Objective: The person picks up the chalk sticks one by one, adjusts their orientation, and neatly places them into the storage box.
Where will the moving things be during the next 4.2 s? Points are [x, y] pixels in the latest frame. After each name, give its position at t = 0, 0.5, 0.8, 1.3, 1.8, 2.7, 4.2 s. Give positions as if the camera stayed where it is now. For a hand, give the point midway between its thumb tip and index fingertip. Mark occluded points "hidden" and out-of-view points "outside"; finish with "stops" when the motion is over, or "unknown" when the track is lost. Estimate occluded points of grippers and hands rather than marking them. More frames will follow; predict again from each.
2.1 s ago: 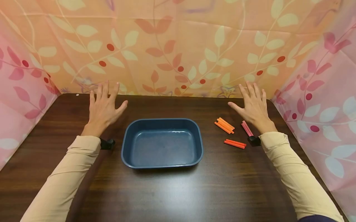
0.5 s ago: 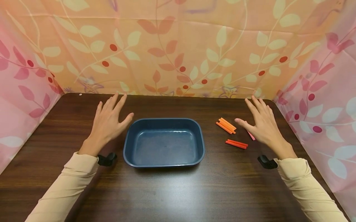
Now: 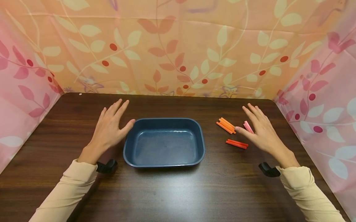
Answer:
red chalk stick: [236, 145] [236, 145] [236, 145] [236, 145] [236, 145] [235, 144] [226, 138]
left hand: [130, 111] [132, 117] [133, 122] [138, 127] stops
right hand: [239, 117] [236, 127] [234, 132] [232, 139] [231, 142] [232, 146] [223, 137]

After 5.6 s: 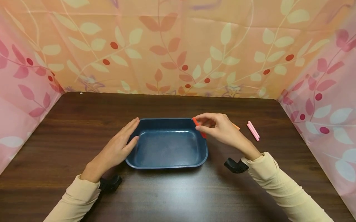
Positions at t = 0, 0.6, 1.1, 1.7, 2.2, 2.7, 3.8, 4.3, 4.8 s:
red chalk stick: [199, 128] [187, 126] [179, 126] [166, 130] [158, 137] [152, 140] [145, 146] stops
right hand: [194, 125] [183, 123] [175, 123] [163, 126] [156, 133] [150, 137] [146, 142] [149, 138] [157, 134]

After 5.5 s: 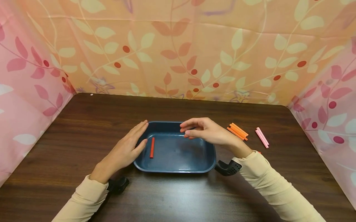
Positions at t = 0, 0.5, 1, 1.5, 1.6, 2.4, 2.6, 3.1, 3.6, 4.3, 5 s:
red chalk stick: [248, 150] [248, 150] [248, 150] [248, 150] [248, 150] [248, 150] [248, 150] [248, 150] [248, 150] [248, 149] [239, 141]
right hand: [182, 131] [199, 128] [213, 129] [222, 131] [224, 132] [236, 140] [238, 143] [242, 147] [244, 151] [245, 151] [237, 142]

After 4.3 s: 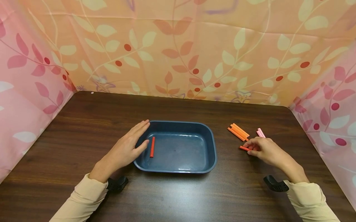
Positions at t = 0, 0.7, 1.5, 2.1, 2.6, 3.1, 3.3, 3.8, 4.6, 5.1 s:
red chalk stick: [250, 150] [241, 143] [234, 137] [222, 133] [213, 130] [203, 127] [199, 125] [188, 125] [172, 130] [166, 134]
right hand: [246, 152] [238, 143] [230, 137] [219, 133] [210, 130] [200, 127] [196, 124] [185, 123] [168, 128] [162, 132]

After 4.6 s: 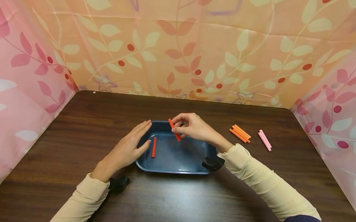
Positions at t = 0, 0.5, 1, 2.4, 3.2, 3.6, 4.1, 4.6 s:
red chalk stick: [175, 130] [168, 134] [163, 144] [154, 148] stops
right hand: [171, 128] [165, 133] [160, 141] [153, 146] [156, 142] [161, 137] [170, 134] [183, 131]

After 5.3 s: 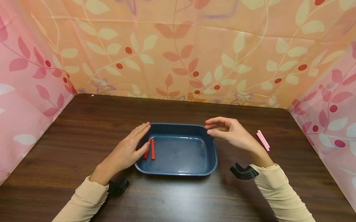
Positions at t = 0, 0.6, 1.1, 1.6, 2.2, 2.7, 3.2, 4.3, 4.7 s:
orange chalk stick: [235, 136] [235, 136] [235, 136] [235, 136] [235, 135] [235, 140] [234, 140] [230, 135] [227, 135]
right hand: [206, 129] [220, 130] [225, 130] [229, 133] [232, 135] [233, 140] [232, 140] [227, 134] [224, 133]

